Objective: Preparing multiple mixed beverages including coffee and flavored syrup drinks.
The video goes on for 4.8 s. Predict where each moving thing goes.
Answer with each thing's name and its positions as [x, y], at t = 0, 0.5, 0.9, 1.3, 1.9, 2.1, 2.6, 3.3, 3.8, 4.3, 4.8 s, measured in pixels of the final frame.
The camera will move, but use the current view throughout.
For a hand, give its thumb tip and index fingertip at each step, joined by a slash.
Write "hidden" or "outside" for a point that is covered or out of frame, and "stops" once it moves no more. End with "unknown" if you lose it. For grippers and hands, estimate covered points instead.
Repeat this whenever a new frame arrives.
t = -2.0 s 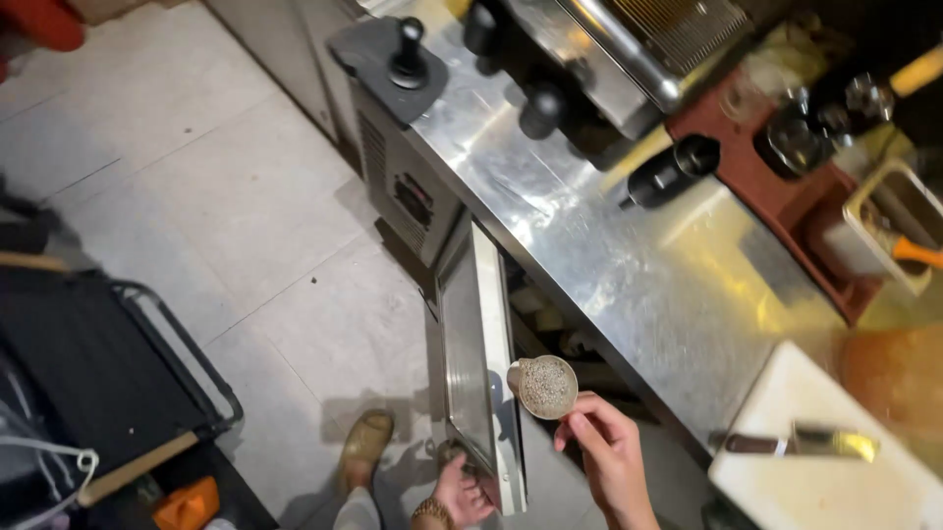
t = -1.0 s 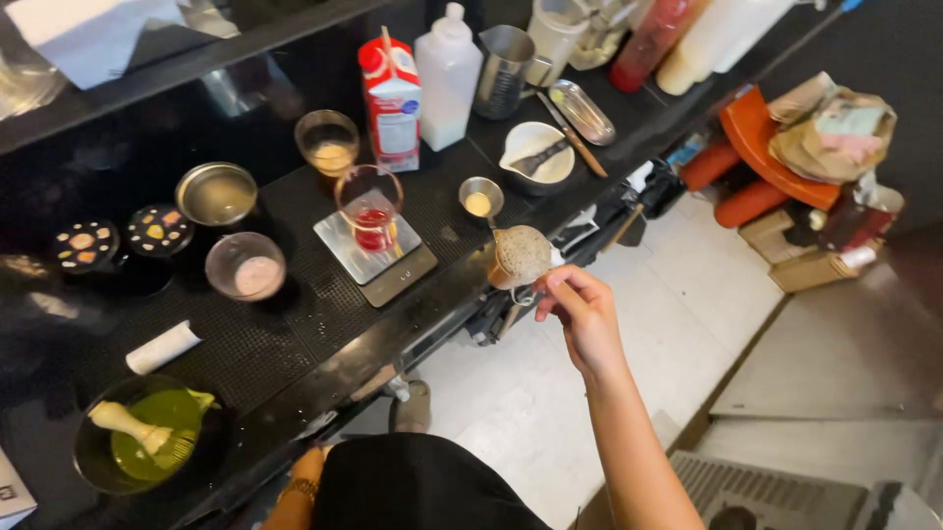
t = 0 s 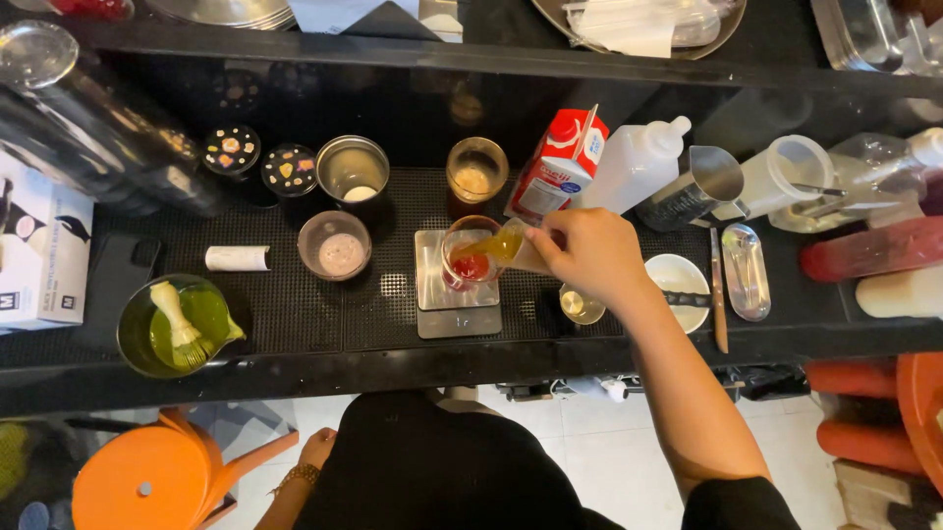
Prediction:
small clear measuring cup with handle: [516, 246] [538, 250] [537, 258] [533, 256] [535, 262] [546, 268] [857, 275] [825, 290] stops
clear plastic cup with red syrup drink: [471, 252] [471, 252] [471, 252] [471, 252] [471, 252] [471, 252] [471, 252] [471, 252] [447, 223] [377, 360] [497, 405]
white electric hand frother: [607, 389] [607, 389] [607, 389] [607, 389] [607, 389] [607, 389] [607, 389] [607, 389] [594, 406] [690, 444] [691, 464]
left hand: [344, 425]/[344, 437] [353, 423]/[356, 432] [351, 412]/[350, 416] [349, 409]/[346, 413] [357, 417]/[357, 417] [351, 416]/[348, 416] [404, 432]/[399, 433] [478, 353]/[472, 343] [500, 271]/[466, 230] [413, 419]/[395, 365] [521, 471]/[519, 407]
right hand: [530, 231]/[548, 244] [545, 231]/[564, 244] [542, 232]/[556, 243] [532, 225]/[550, 237] [531, 227]/[548, 240] [557, 231]/[559, 250] [875, 302]/[851, 300] [635, 398]/[648, 376] [610, 386]/[611, 380] [749, 471]/[704, 418] outside/[693, 424]

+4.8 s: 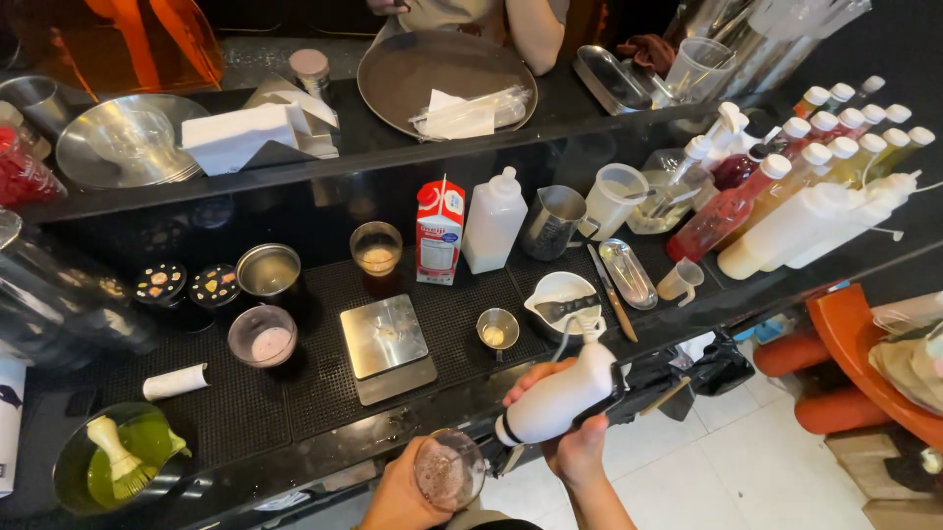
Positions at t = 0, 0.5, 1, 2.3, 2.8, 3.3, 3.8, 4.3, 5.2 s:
clear plastic cup with red syrup drink: [446, 470] [489, 449] [476, 431] [475, 430] [489, 440] [481, 436] [479, 438] stops
white electric hand frother: [560, 399] [541, 410] [538, 386] [531, 373] [535, 378] [528, 377] [521, 381] [541, 369] [548, 364]
left hand: [461, 499]/[447, 440] [501, 482]/[490, 420] [489, 464]/[473, 409] [502, 458]/[473, 395] [502, 462]/[485, 406] [489, 461]/[476, 401] [490, 461]/[474, 406] [484, 460]/[464, 406] [496, 462]/[468, 410]
right hand: [612, 427]/[555, 370] [550, 444]/[516, 395] [547, 416]/[518, 371] [540, 406]/[520, 359] [540, 417]/[520, 365] [532, 417]/[514, 360] [524, 419]/[508, 366] [552, 403]/[528, 358] [558, 397]/[534, 356]

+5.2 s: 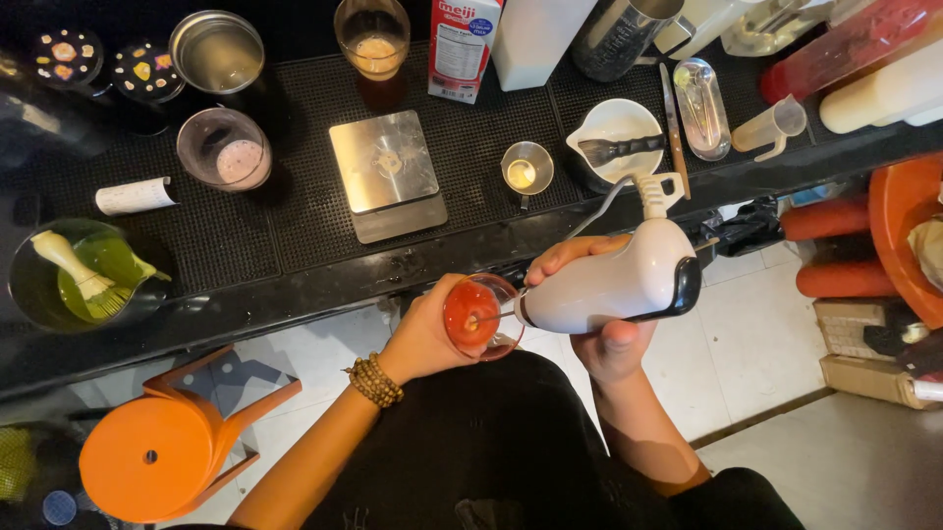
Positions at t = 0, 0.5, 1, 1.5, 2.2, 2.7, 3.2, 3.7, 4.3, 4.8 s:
clear plastic cup with red syrup drink: [483, 317] [484, 318] [488, 318] [495, 312] stops
white electric hand frother: [613, 283] [614, 284] [613, 286] [637, 288] [636, 291] [629, 284] [635, 289] [650, 298] [678, 298] [686, 296]
left hand: [507, 353]/[481, 288] [507, 357]/[487, 290] [514, 355]/[493, 292] [515, 348]/[495, 282] [527, 350]/[508, 286] [522, 350]/[502, 287] [524, 347]/[505, 287] [503, 346]/[490, 285] stops
right hand: [623, 340]/[588, 257] [620, 341]/[590, 254] [622, 339]/[592, 253] [645, 339]/[610, 254] [640, 350]/[606, 260] [640, 340]/[607, 253] [656, 356]/[614, 255] [680, 367]/[646, 250] [723, 363]/[682, 254] [735, 362]/[685, 256]

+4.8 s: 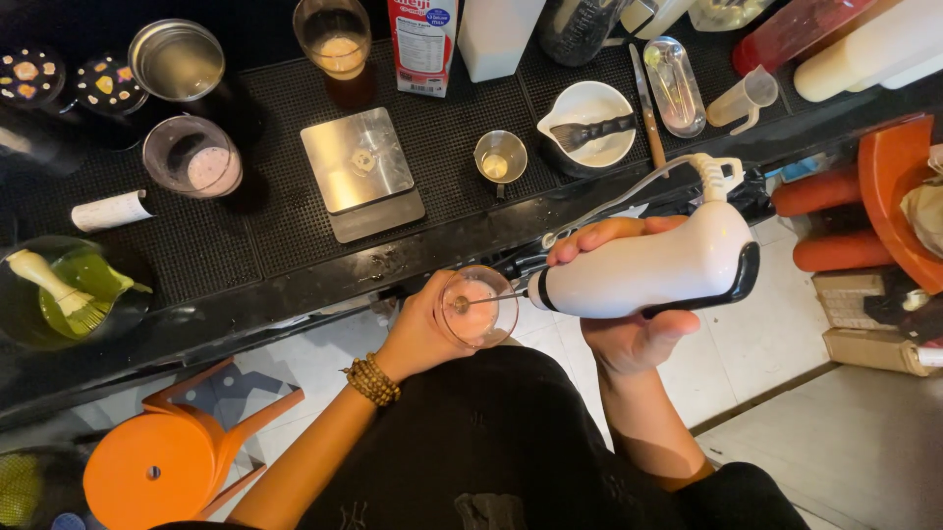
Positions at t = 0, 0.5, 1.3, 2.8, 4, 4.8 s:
clear plastic cup with red syrup drink: [477, 306] [471, 310] [445, 313] [359, 299] [317, 306] [920, 477]
white electric hand frother: [645, 269] [646, 277] [837, 327] [543, 262] [538, 283] [538, 283]
clear plastic cup with coffee: [334, 38] [334, 38] [334, 38] [334, 38] [437, 70] outside
left hand: [485, 346]/[471, 282] [478, 350]/[463, 286] [462, 349]/[434, 288] [400, 325]/[356, 270] [352, 327]/[331, 267] [892, 504]/outside
right hand: [694, 330]/[643, 231] [697, 335]/[648, 234] [902, 361]/[861, 305] [577, 268]/[560, 264] [393, 139]/[440, 79] outside

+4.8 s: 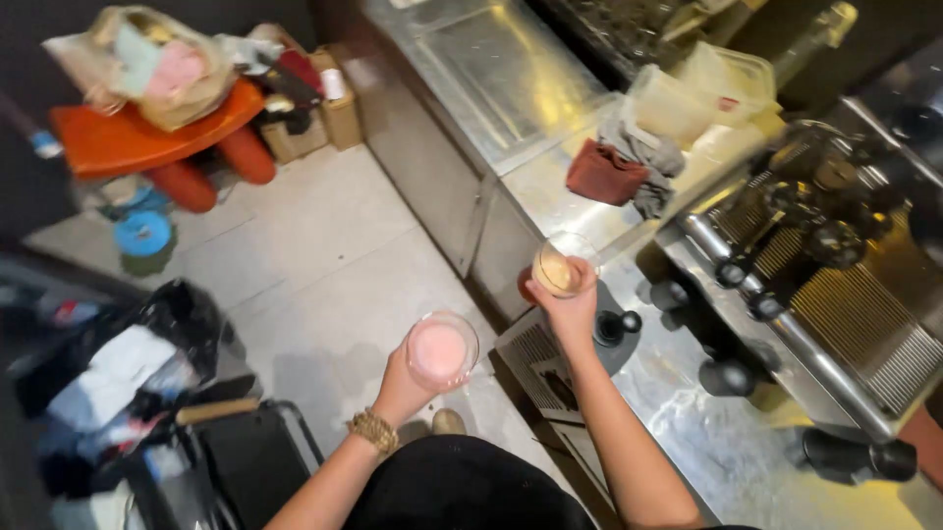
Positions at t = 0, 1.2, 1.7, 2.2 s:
left hand: [466, 378]/[441, 326] [626, 462]/[643, 460] outside outside
right hand: [528, 286]/[567, 263] [582, 491]/[595, 500] outside outside

